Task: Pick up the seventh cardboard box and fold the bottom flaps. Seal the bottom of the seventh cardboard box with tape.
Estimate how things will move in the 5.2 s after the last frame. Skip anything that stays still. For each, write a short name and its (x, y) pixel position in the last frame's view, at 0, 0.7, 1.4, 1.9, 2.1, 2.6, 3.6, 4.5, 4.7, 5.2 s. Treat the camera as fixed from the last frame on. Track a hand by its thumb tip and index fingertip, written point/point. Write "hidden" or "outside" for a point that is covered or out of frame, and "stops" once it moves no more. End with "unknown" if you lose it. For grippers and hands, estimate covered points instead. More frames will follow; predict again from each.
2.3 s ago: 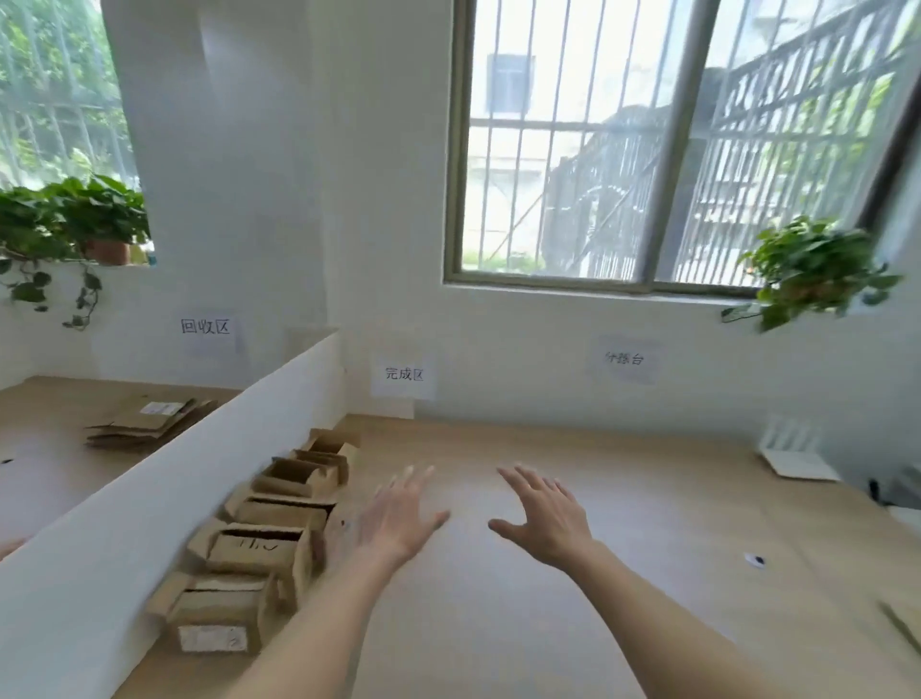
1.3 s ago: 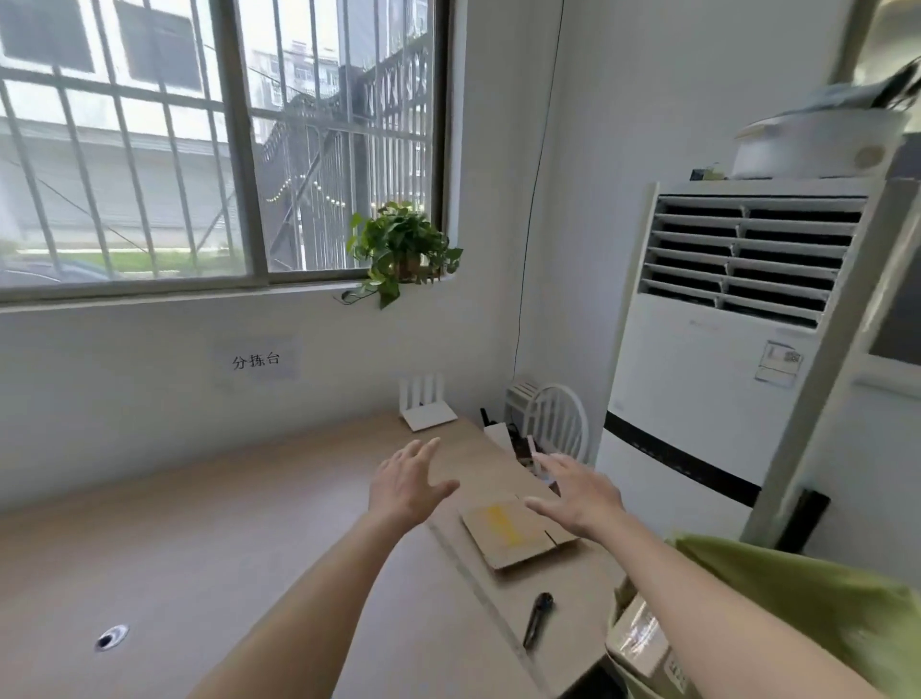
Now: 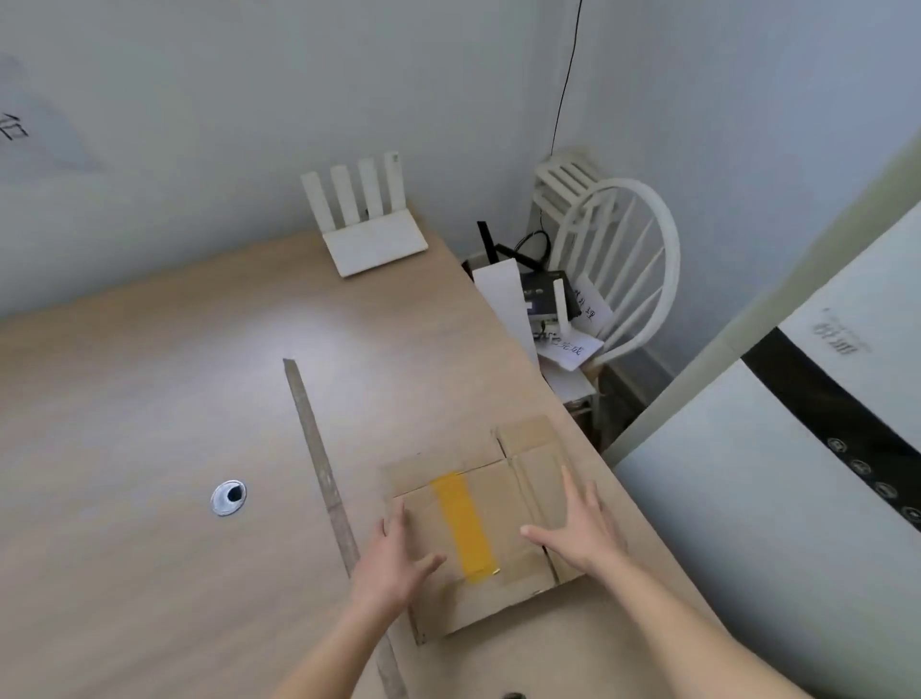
brown cardboard box with yellow tape: (482, 530) (410, 518) outside outside outside outside outside outside outside outside
left hand: (445, 547)/(397, 493) (350, 577)/(288, 496) outside outside outside outside outside outside outside outside
right hand: (518, 527)/(569, 462) (431, 572)/(489, 465) outside outside outside outside outside outside outside outside

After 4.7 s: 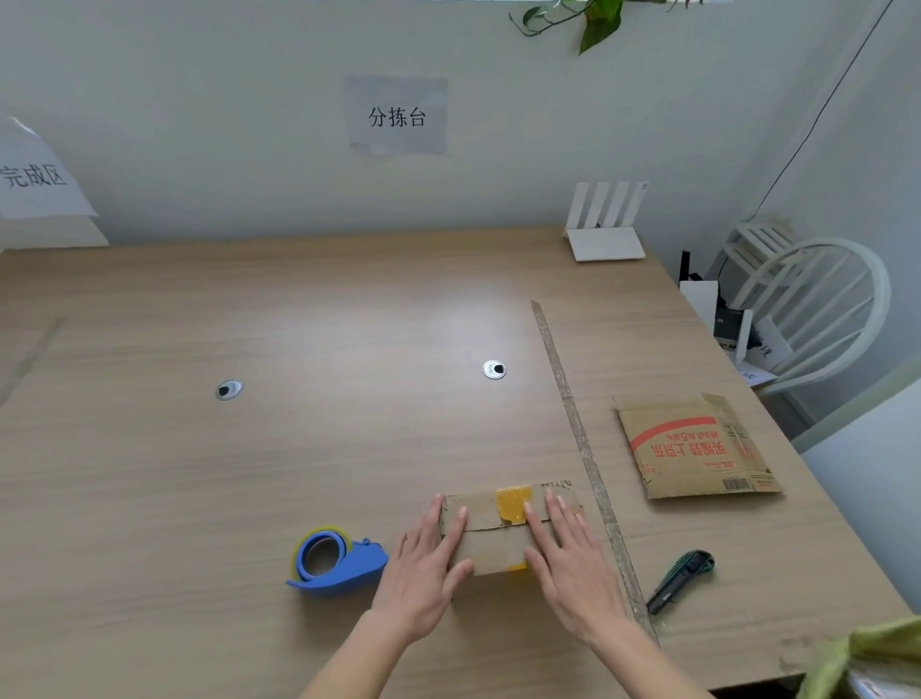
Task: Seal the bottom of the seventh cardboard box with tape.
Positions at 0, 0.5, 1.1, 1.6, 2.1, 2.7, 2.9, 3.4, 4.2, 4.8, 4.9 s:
brown cardboard box with yellow tape: (501, 536) (496, 541) (504, 537) (543, 536) (543, 536) (543, 536) (543, 536) (543, 536) (521, 539) (503, 537) (501, 537)
blue tape dispenser: (335, 561) (336, 560) (484, 488) (559, 509) (560, 518) (502, 538) (500, 532) (497, 528) (485, 524) (374, 538) (376, 539)
left hand: (470, 556)/(463, 503) (372, 587)/(357, 535) (487, 498)/(486, 448) (528, 528)/(535, 486) (529, 530)/(532, 484) (498, 516)/(489, 487) (497, 511)/(486, 489) (499, 508)/(486, 490) (496, 509)/(485, 487) (401, 521)/(397, 501) (406, 522)/(403, 504)
right hand: (532, 546)/(535, 504) (525, 546)/(527, 501) (531, 534)/(530, 494) (541, 512)/(526, 494) (543, 523)/(538, 526) (604, 529)/(598, 531) (607, 512)/(602, 515) (595, 517)/(592, 521) (510, 591)/(513, 500) (500, 579)/(523, 517) (500, 582)/(525, 517)

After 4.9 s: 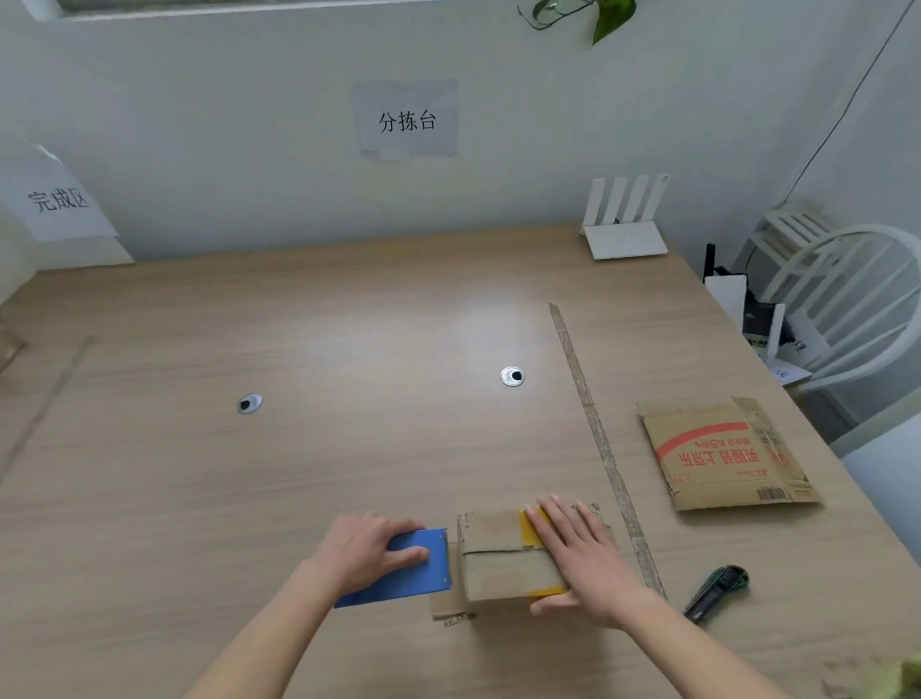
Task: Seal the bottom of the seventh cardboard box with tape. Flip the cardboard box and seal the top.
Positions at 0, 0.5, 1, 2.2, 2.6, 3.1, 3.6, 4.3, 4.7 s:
brown cardboard box with yellow tape: (522, 556) (518, 555) (511, 557) (514, 534) (499, 523) (466, 528) (484, 516) stops
blue tape dispenser: (394, 566) (359, 615) (353, 578) (356, 595) (356, 595) (356, 595) (360, 593) (319, 470) (295, 410)
left hand: (425, 544)/(422, 523) (389, 593)/(383, 570) (372, 602)/(378, 560) (508, 570)/(498, 531) (507, 581)/(486, 523) (418, 596)/(391, 549) (384, 621)/(370, 565) (336, 457)/(342, 408) (319, 390)/(324, 343)
right hand: (523, 605)/(547, 533) (523, 608)/(539, 515) (521, 566)/(528, 504) (521, 567)/(540, 517) (508, 563)/(514, 516) (498, 567)/(500, 518) (520, 556)/(504, 510) (415, 441)/(403, 408) (386, 394)/(388, 354)

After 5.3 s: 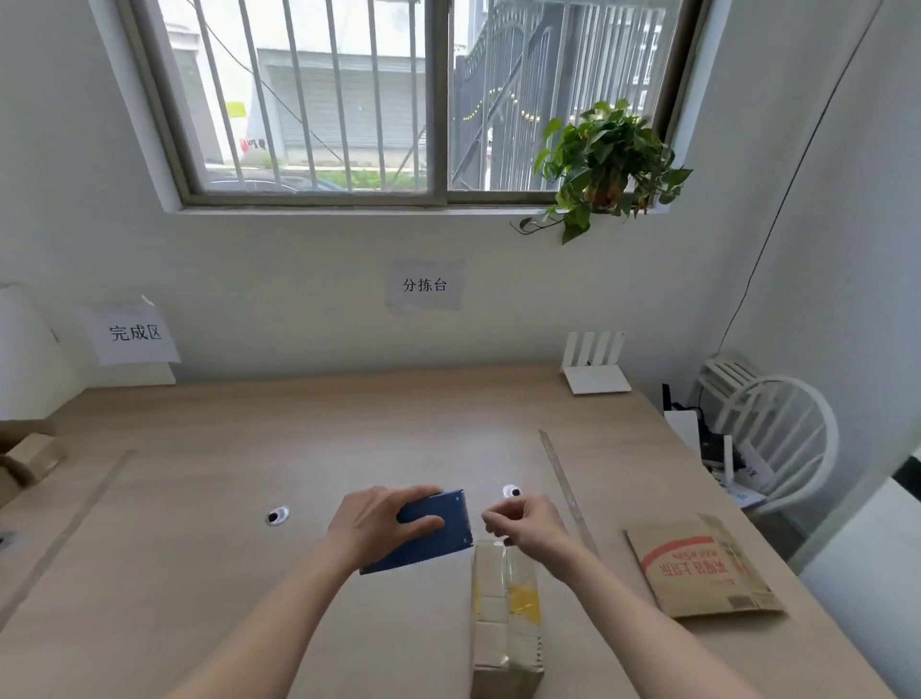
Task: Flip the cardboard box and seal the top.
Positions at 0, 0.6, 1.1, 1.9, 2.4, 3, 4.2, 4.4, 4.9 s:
brown cardboard box with yellow tape: (507, 617) (507, 617) (507, 617) (507, 617) (497, 601) (502, 604) (495, 606) (498, 612) (505, 613)
blue tape dispenser: (420, 530) (431, 646) (432, 652) (430, 654) (420, 654) (403, 655) (386, 687) (390, 682) (379, 690)
left hand: (438, 511)/(440, 481) (456, 630)/(452, 600) (456, 637)/(454, 608) (450, 641)/(450, 616) (440, 639)/(441, 615) (425, 646)/(424, 617) outside/(401, 669) (419, 681)/(413, 654) (481, 676)/(481, 640)
right hand: (484, 518)/(482, 523) (553, 659)/(553, 668) (547, 670)/(547, 677) (538, 691)/(552, 690) (473, 637)/(480, 597) (482, 645)/(494, 595) (460, 670)/(490, 597) (464, 689)/(488, 616) (528, 686)/(511, 622)

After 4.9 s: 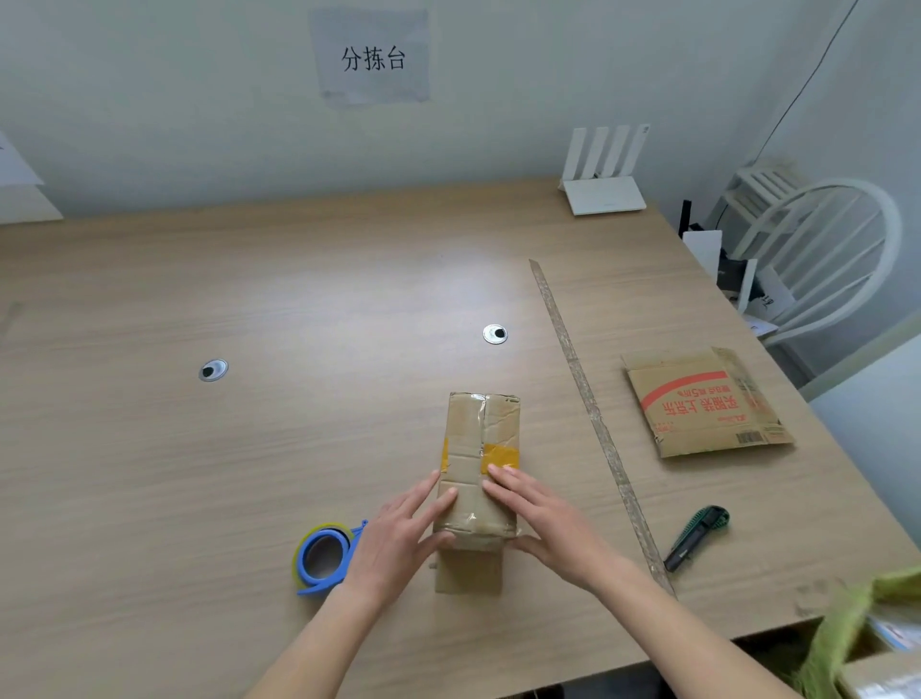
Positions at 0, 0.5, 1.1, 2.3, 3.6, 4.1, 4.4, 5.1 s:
brown cardboard box with yellow tape: (479, 471) (489, 466) (500, 455) (484, 421) (472, 428) stops
blue tape dispenser: (331, 558) (331, 558) (331, 558) (331, 558) (296, 396) (228, 276) (274, 244) (356, 272)
left hand: (450, 536)/(452, 496) (455, 524)/(464, 474) (458, 542)/(466, 474) (418, 477)/(396, 449) (342, 416)/(329, 363) (298, 305)/(288, 238) (331, 271)/(320, 205) (385, 279)/(374, 226)
right hand: (507, 540)/(487, 478) (492, 542)/(486, 474) (493, 532)/(490, 481) (475, 474)/(497, 409) (386, 386)/(364, 365) (337, 282)/(319, 269) (367, 267)/(361, 251) (416, 279)/(414, 268)

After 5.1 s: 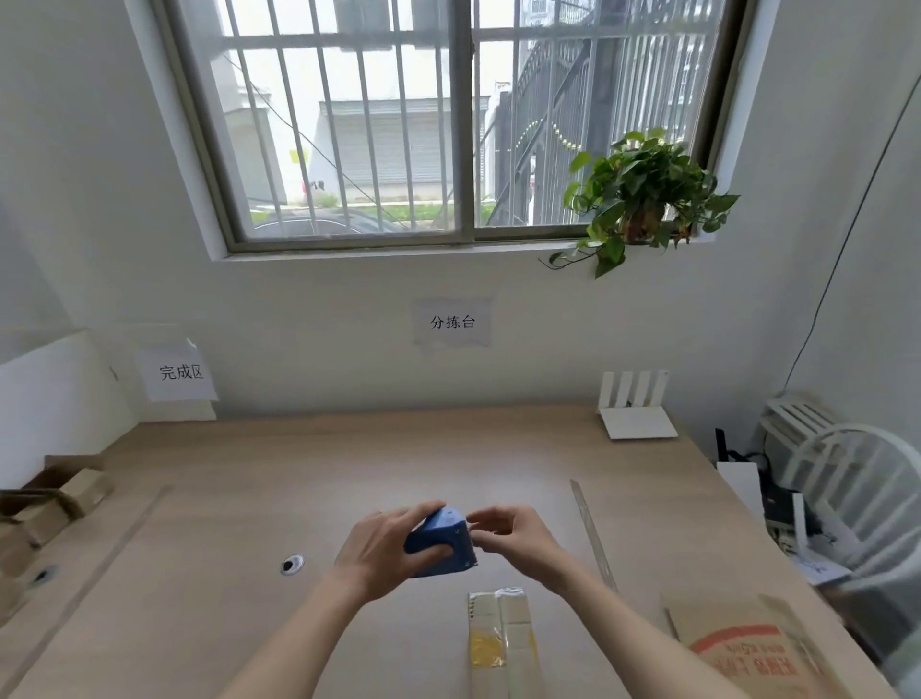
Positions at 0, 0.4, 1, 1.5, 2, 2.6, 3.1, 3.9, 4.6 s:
blue tape dispenser: (430, 542) (434, 606) outside outside outside outside outside outside outside
left hand: (446, 541)/(443, 496) (458, 602)/(450, 551) outside/(442, 677) outside/(442, 690) outside/(441, 693) outside/(449, 688) outside/(440, 687) outside/(434, 693) outside
right hand: (467, 536)/(467, 523) (481, 595)/(477, 594) outside outside outside outside outside/(482, 653) outside/(484, 676) outside/(483, 675)

